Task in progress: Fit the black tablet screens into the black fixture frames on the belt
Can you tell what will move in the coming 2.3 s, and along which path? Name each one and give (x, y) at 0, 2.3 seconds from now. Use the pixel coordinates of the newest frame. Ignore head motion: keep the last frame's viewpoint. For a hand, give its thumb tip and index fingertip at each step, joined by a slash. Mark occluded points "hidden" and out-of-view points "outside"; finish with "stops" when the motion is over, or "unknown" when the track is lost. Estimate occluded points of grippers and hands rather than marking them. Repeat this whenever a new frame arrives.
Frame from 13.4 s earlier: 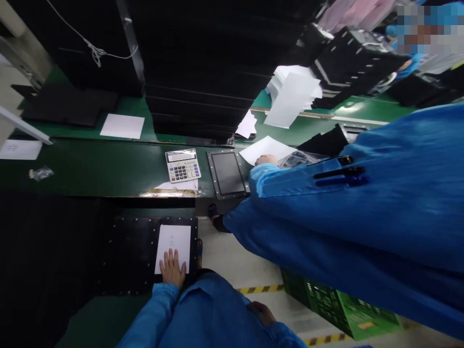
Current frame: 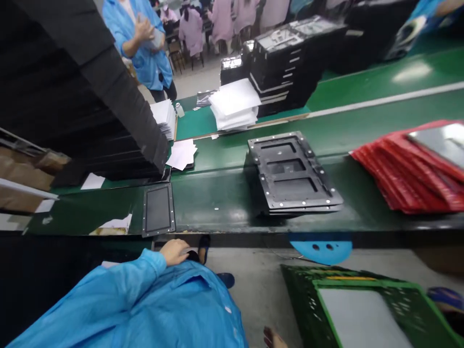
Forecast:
stack of black fixture frames: (291, 174) (220, 187)
left hand: (187, 254)/(189, 249) (199, 210)/(203, 212)

